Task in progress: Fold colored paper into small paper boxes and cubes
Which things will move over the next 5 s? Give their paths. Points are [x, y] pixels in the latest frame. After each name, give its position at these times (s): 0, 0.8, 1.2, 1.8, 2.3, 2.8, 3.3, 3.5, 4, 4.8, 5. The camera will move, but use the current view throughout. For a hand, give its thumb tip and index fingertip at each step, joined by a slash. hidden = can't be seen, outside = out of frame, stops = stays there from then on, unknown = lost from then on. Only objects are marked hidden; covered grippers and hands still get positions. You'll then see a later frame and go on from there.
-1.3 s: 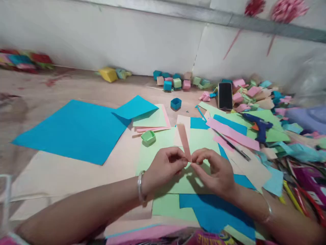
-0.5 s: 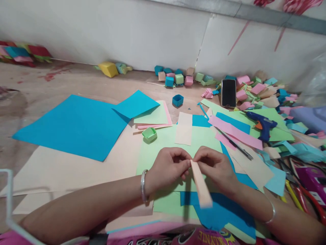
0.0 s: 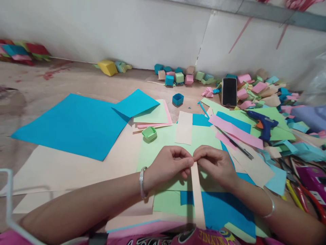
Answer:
narrow peach pleated paper strip: [198, 193] [203, 181] [198, 141] [195, 145] [201, 183] [192, 178] [194, 174] [200, 171] [198, 149] [193, 151] [201, 153]
left hand: [196, 162]/[193, 164] [194, 155]/[189, 160] [196, 155]/[192, 161] [196, 164]/[190, 163] [197, 163]/[195, 162] [196, 164]/[194, 166] [193, 154]/[190, 158] [194, 156]/[191, 160] [194, 157]/[192, 161] [196, 164]/[190, 164] [197, 163]/[193, 163]
right hand: [198, 158]/[195, 163] [198, 163]/[190, 163] [193, 158]/[196, 158] [193, 161]/[193, 159] [199, 159]/[194, 162] [195, 162]/[195, 159] [199, 163]/[193, 167] [197, 160]/[192, 162] [193, 158]/[194, 160] [192, 161]/[191, 161] [194, 159]/[195, 160]

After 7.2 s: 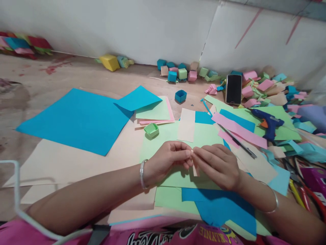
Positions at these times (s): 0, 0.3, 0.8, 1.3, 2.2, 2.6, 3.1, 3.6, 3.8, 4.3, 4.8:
narrow peach pleated paper strip: [195, 163] [192, 161] [193, 152] [193, 160] [191, 162] [193, 161] [192, 159] [198, 149] stops
left hand: [197, 154]/[194, 156] [195, 151]/[194, 155] [193, 152]/[195, 152] [193, 155]/[196, 152] [194, 157]/[195, 155] [195, 157]/[195, 155] [193, 147]/[191, 153] [194, 149]/[193, 154] [194, 150]/[193, 155] [196, 156]/[195, 154] [196, 156]/[194, 160]
right hand: [198, 165]/[194, 162] [202, 153]/[196, 152] [197, 153]/[196, 158] [200, 156]/[194, 155] [198, 156]/[193, 157] [199, 154]/[196, 157] [201, 152]/[193, 149] [199, 152]/[196, 152] [196, 152]/[196, 153] [194, 153]/[195, 152] [195, 155]/[196, 154]

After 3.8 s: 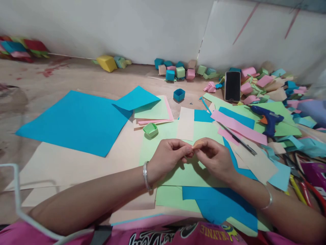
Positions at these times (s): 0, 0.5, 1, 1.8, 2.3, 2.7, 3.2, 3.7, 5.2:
narrow peach pleated paper strip: [196, 147] [196, 147] [196, 149] [193, 156] [193, 159] [194, 154] [194, 148] [194, 149] [194, 155]
left hand: [194, 148]/[193, 154] [195, 154]/[194, 153] [196, 154]/[193, 158] [197, 154]/[195, 155] [199, 159]/[195, 159] [194, 149]/[190, 155] [197, 150]/[194, 154] [197, 154]/[193, 153] [197, 161]/[194, 158]
right hand: [196, 151]/[195, 151] [194, 151]/[195, 150] [194, 154]/[195, 152] [199, 152]/[191, 151] [198, 155]/[195, 158] [198, 155]/[190, 157] [197, 151]/[197, 153] [197, 150]/[194, 151] [196, 157]/[194, 161]

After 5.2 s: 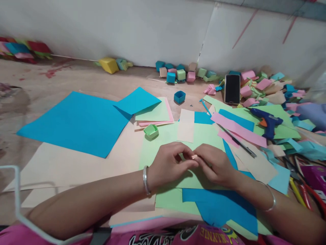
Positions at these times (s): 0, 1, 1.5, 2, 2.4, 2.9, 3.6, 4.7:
narrow peach pleated paper strip: [194, 157] [209, 124] [207, 117] stops
wide peach paper rectangle: [186, 125] [186, 125] [182, 131] [185, 144] [180, 150] [178, 151] [178, 157] [179, 157]
left hand: [197, 162]/[194, 160] [190, 155]/[191, 135] [185, 147]/[182, 149] [172, 151]/[176, 150] [165, 157]/[169, 155] [167, 154]/[163, 159] [172, 159]/[166, 155] [166, 154]/[167, 159]
right hand: [196, 159]/[194, 163] [212, 127]/[205, 134] [214, 128]/[211, 126] [195, 152]/[190, 147] [195, 153]/[193, 156] [195, 152]/[194, 155] [194, 156]/[197, 158] [194, 153]/[197, 157]

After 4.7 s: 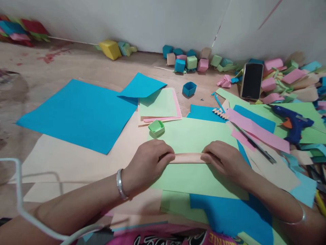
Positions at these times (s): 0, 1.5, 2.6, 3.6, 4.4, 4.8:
left hand: [173, 154]/[173, 159] [178, 161]/[183, 161] [158, 161]/[160, 172] [174, 162]/[172, 165] [174, 158]/[168, 163] [173, 158]/[167, 163]
right hand: [204, 154]/[206, 159] [203, 164]/[199, 165] [207, 167]/[199, 167] [210, 160]/[205, 162] [203, 157]/[208, 164] [203, 157]/[208, 163]

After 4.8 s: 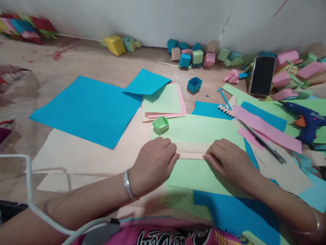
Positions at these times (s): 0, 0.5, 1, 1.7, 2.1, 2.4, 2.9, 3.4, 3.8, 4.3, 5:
wide peach paper rectangle: [192, 151] [191, 151] [190, 151] [191, 151] [192, 151] [192, 152] [192, 152] [196, 146] [187, 156] [191, 158] [191, 155]
left hand: [178, 154]/[171, 159] [178, 154]/[168, 157] [176, 155]/[165, 154] [183, 163]/[185, 157] [180, 164]/[181, 164] [158, 169]/[159, 181] [181, 159]/[182, 135] [178, 150]/[174, 122] [181, 157]/[189, 154] [185, 163]/[176, 163] [179, 159]/[175, 161]
right hand: [207, 154]/[212, 160] [206, 154]/[211, 159] [208, 163]/[204, 165] [210, 170]/[200, 162] [229, 173]/[219, 171] [229, 172]/[219, 172] [228, 171]/[220, 175] [213, 155]/[213, 161] [201, 182]/[198, 185] [208, 159]/[204, 160] [205, 156]/[210, 160]

